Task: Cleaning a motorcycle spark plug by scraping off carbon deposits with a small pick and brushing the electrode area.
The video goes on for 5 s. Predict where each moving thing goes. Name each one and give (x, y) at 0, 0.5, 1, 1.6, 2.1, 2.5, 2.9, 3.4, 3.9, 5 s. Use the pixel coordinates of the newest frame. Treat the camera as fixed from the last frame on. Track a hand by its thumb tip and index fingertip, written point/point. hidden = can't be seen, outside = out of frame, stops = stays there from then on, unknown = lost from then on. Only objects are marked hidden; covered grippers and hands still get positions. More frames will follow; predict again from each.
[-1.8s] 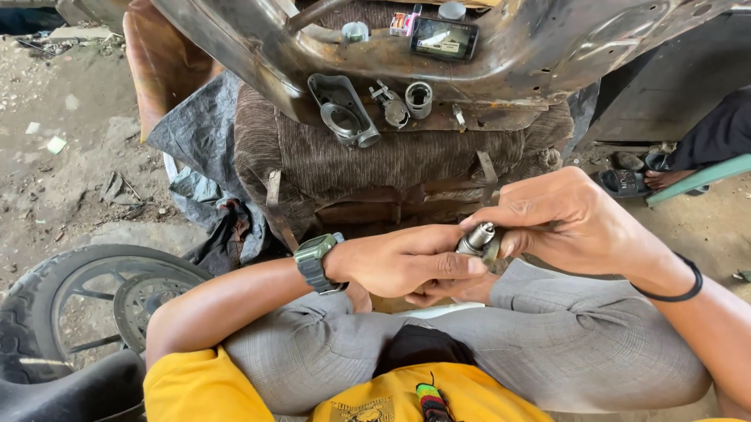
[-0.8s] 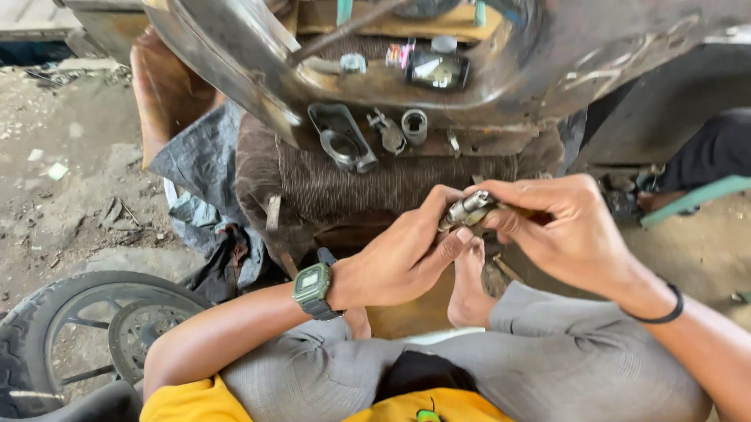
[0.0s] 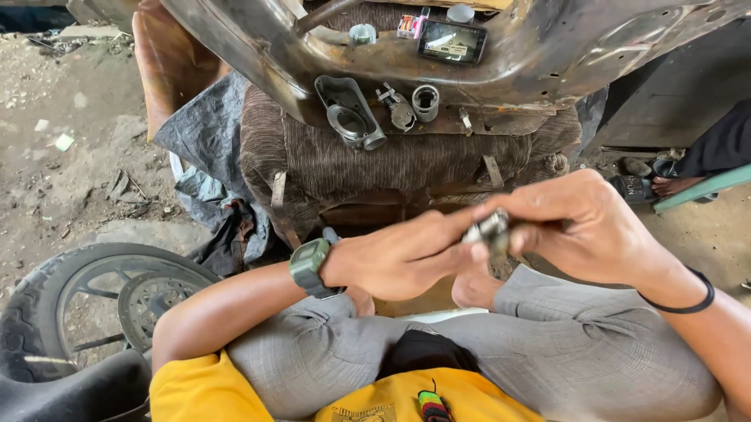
spark plug with white insulator: (485, 229) (479, 213) (462, 201) (437, 176) (417, 165) (449, 166) (454, 176) (454, 176) (459, 180) (471, 217)
yellow-handled scraper knife: (519, 230) (531, 222) (617, 89) (609, 38) (501, 152) (506, 183) (514, 182) (521, 183) (509, 192) (507, 212)
left hand: (478, 246)/(500, 238) (478, 239)/(480, 221) (463, 218)/(469, 241) (448, 186)/(452, 178) (411, 169)/(407, 159) (437, 182)/(425, 165) (459, 189)/(466, 192) (458, 189)/(460, 201) (460, 204)/(458, 181) (460, 229)/(469, 255)
right hand: (500, 242)/(477, 205) (487, 231)/(475, 189) (585, 103)/(575, 63) (574, 46)/(584, 20) (481, 156)/(471, 108) (476, 192)/(458, 150) (482, 180)/(454, 158) (488, 182)/(464, 153) (478, 192)/(464, 159) (493, 223)/(465, 202)

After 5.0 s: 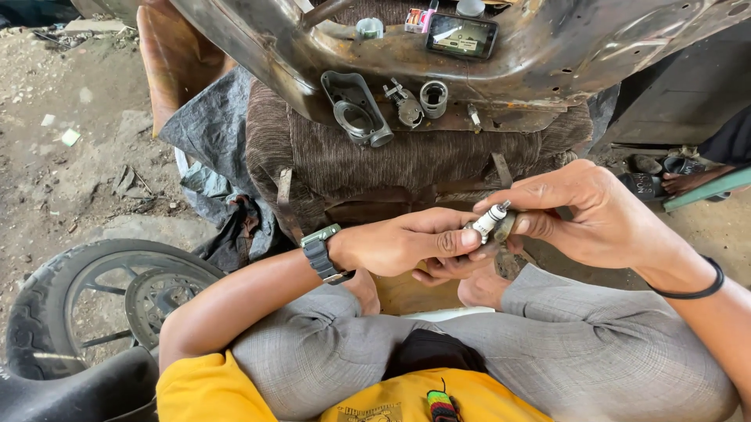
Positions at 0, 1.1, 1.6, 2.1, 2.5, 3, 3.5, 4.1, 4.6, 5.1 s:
spark plug with white insulator: (486, 225) (484, 208) (478, 185) (479, 225) (483, 194) (476, 188) (468, 180) (467, 177) (464, 187) (470, 184)
yellow-handled scraper knife: (522, 218) (540, 214) (546, 201) (531, 221) (543, 212) (530, 210) (523, 203) (518, 203) (526, 201) (524, 200)
left hand: (475, 239)/(484, 264) (471, 225)/(511, 205) (482, 213)/(479, 187) (463, 227)/(479, 260) (476, 220)/(505, 171) (468, 207)/(458, 228) (465, 204)/(458, 217) (466, 204)/(461, 200) (461, 207)/(456, 198) (463, 207)/(445, 197)
right hand: (508, 229)/(478, 207) (502, 221)/(477, 197) (500, 195)/(477, 172) (506, 228)/(478, 209) (493, 207)/(476, 214) (500, 202)/(506, 188) (492, 201)/(506, 193) (490, 201)/(502, 190) (487, 198)/(467, 168) (481, 198)/(464, 196)

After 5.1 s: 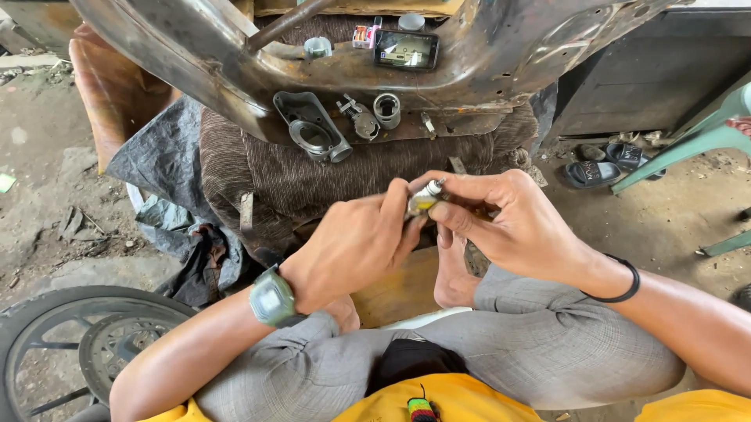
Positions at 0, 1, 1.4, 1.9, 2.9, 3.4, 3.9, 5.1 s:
spark plug with white insulator: (424, 197) (418, 202) (402, 192) (416, 186) (414, 183) (425, 222) (434, 226) (399, 171)
yellow-handled scraper knife: (472, 207) (471, 211) (495, 174) (463, 176) (453, 195) (466, 209) (471, 220) (674, 136)
left hand: (420, 220)/(402, 212) (420, 221)/(438, 183) (406, 205)/(390, 226) (412, 199)/(426, 217) (401, 188)/(389, 179) (431, 222)/(420, 243) (431, 236)/(418, 234) (387, 172)/(395, 212)
right hand: (432, 211)/(417, 210) (436, 213)/(418, 208) (457, 175)/(436, 154) (420, 179)/(430, 187) (421, 164)/(440, 199) (437, 196)/(465, 224) (444, 202)/(469, 224) (427, 247)/(429, 237)

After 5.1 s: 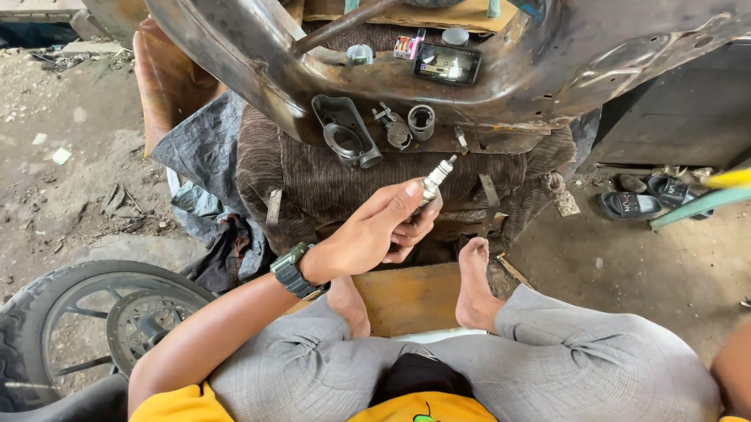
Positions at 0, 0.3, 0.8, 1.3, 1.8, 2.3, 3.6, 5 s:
spark plug with white insulator: (432, 185) (440, 216) (440, 224) (450, 223) (440, 228) (445, 221) stops
yellow-handled scraper knife: (730, 178) (480, 229) (464, 235) (488, 232) (496, 248) (486, 199) (491, 220) (488, 215)
left hand: (420, 185)/(423, 225) (435, 224)/(435, 240) (415, 212)/(409, 217) (429, 207)/(418, 206) (435, 242)/(420, 224) (415, 210)/(418, 213) (444, 237)/(434, 230) (437, 231)/(432, 218)
right hand: (448, 262)/(452, 252) (461, 231)/(448, 196) (463, 229)/(466, 225) (450, 205)/(491, 238) (485, 230)/(469, 216) (464, 210)/(482, 235) (464, 212)/(482, 237) (465, 212)/(462, 238)

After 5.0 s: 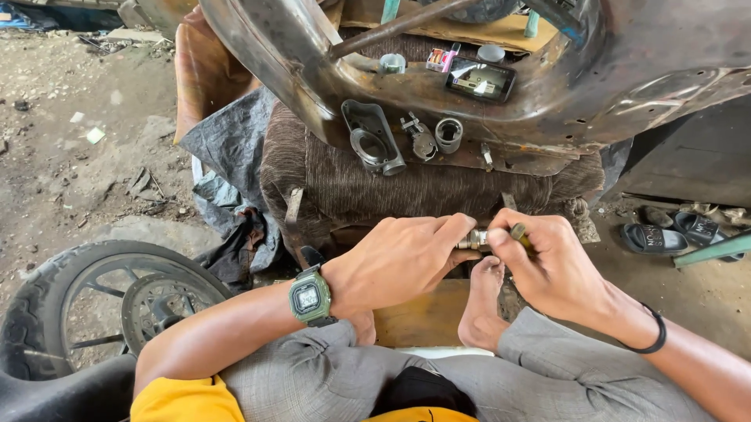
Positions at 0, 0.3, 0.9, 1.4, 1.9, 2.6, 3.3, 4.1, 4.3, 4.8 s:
spark plug with white insulator: (474, 239) (472, 213) (439, 190) (478, 223) (474, 217) (471, 224) (470, 225) (465, 214) stops
yellow-handled scraper knife: (521, 237) (520, 236) (507, 213) (530, 228) (526, 223) (526, 227) (527, 228) (536, 222) (532, 216) (525, 217)
left hand: (466, 248)/(462, 234) (480, 231)/(491, 194) (440, 187)/(468, 206) (486, 240)/(468, 241) (480, 240)/(465, 237) (479, 242)/(470, 239) (479, 240)/(471, 240) (476, 233)/(459, 237) stops
right hand: (497, 231)/(490, 257) (507, 211)/(483, 231) (503, 218)/(483, 218) (499, 226)/(500, 219) (493, 223)/(505, 215) (491, 224)/(487, 203) (493, 218)/(506, 201) (505, 214)/(520, 206) (496, 211)/(519, 210) (491, 214)/(515, 214)

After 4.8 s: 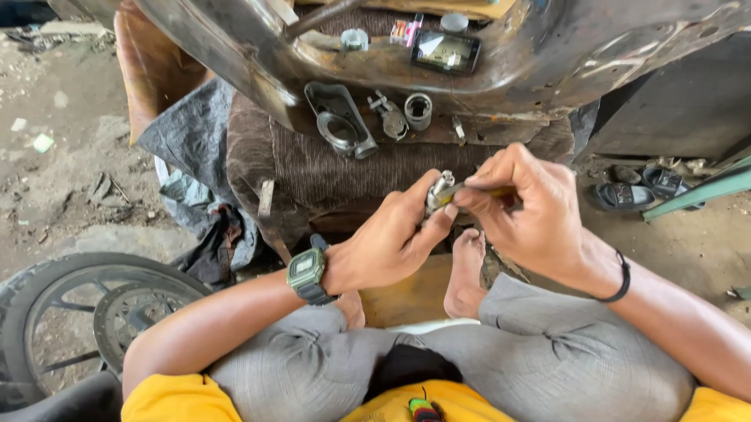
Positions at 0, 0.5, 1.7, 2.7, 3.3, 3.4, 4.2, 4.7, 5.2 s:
yellow-handled scraper knife: (495, 191) (491, 193) (494, 196) (498, 206) stops
left hand: (452, 211)/(434, 218) (449, 211)/(431, 218) (447, 213)/(432, 212) (456, 223)/(440, 220) stops
right hand: (461, 191)/(485, 189) (460, 194)/(486, 195) (463, 191)/(484, 194) (473, 202)/(490, 201) (463, 200)/(480, 198) (465, 199)/(484, 197) (461, 204)/(485, 204) stops

